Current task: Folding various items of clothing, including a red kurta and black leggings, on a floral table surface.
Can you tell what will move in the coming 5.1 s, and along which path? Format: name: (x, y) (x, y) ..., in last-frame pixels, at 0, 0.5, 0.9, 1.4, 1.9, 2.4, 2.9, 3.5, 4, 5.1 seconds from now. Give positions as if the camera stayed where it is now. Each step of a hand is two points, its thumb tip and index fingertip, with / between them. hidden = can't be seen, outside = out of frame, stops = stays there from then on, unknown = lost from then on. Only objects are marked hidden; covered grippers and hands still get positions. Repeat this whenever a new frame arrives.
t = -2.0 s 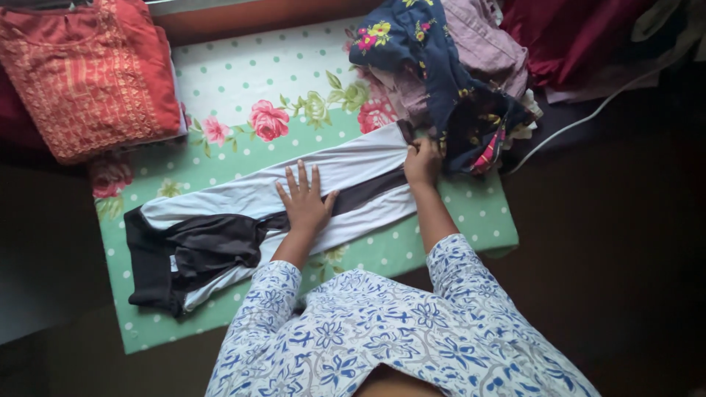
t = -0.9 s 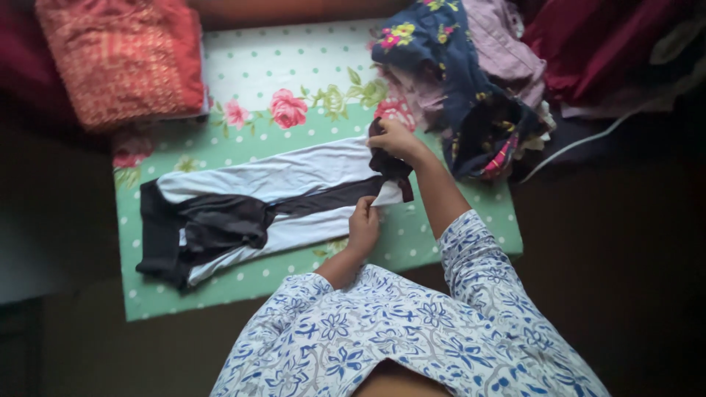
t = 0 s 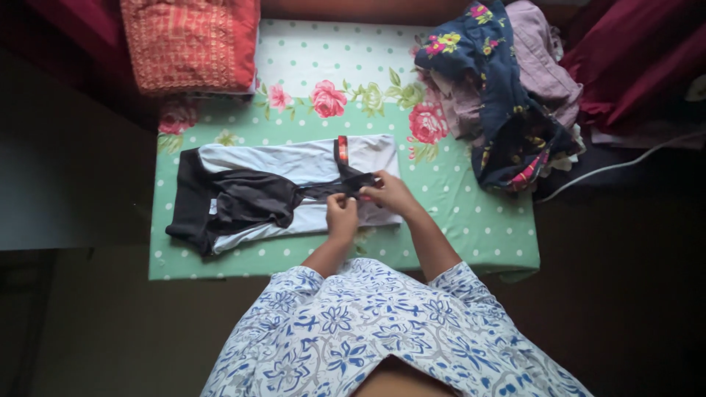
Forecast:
white and black collared shirt: (287, 192) (287, 194) (283, 196) (280, 199) (273, 192) (265, 191) (247, 187) (227, 186) (235, 185) (235, 173)
left hand: (352, 198)/(344, 195) (344, 209)/(330, 195) (390, 235)/(380, 194) (394, 241)/(371, 195) (368, 207)/(349, 182) (311, 210)/(314, 199) (240, 211)/(244, 203) (190, 219)/(168, 204) (244, 208)/(213, 190) (230, 171)/(249, 156)
right hand: (364, 188)/(374, 175) (371, 186)/(368, 178) (384, 165)/(400, 151) (369, 172)/(374, 176) (349, 166)/(352, 163) (293, 166)/(299, 159) (222, 166)/(228, 156) (190, 181)/(185, 167) (264, 180)/(272, 152) (258, 197)/(229, 186)

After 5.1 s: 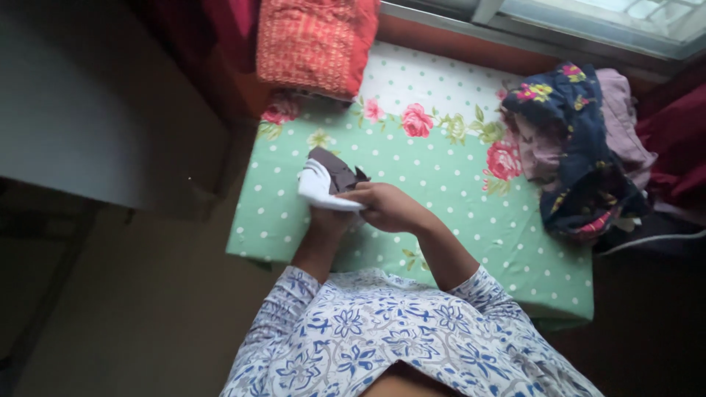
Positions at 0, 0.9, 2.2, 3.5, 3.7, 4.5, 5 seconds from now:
white and black collared shirt: (330, 183) (387, 203) (380, 205) (380, 206) (379, 205) (385, 212) (379, 201)
left hand: (316, 178)/(336, 167) (341, 202)/(351, 198) (353, 226)/(331, 218) (349, 221)/(359, 224) (349, 220)/(358, 222) (352, 223)/(358, 220) (339, 201)/(352, 193)
right hand: (359, 212)/(336, 197) (406, 254)/(386, 235) (419, 214)/(432, 203) (412, 213)/(400, 218) (412, 212)/(400, 213) (419, 222)/(408, 216) (414, 207)/(405, 189)

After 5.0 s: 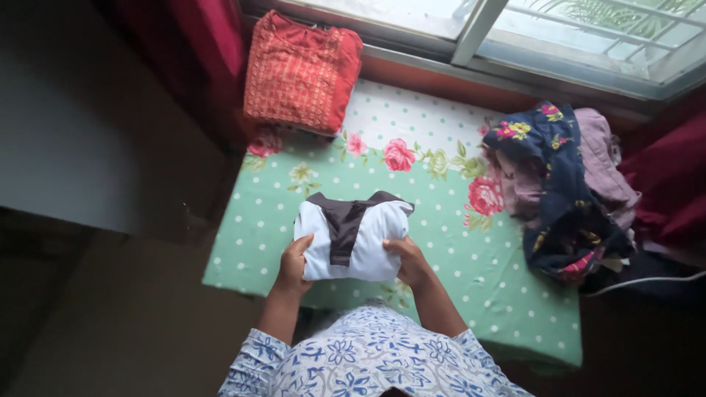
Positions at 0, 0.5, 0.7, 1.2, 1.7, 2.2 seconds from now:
white and black collared shirt: (351, 236) (306, 198) (300, 176) (303, 77) (312, 74) (308, 88)
left hand: (310, 235)/(324, 228) (263, 197)/(282, 188) (258, 179)/(276, 176) (260, 74)/(280, 75) (269, 77)/(279, 74) (267, 102)/(269, 89)
right hand: (385, 244)/(378, 224) (342, 207)/(336, 189) (333, 185)/(329, 165) (333, 85)/(329, 68) (335, 93)/(334, 84) (332, 117)/(338, 103)

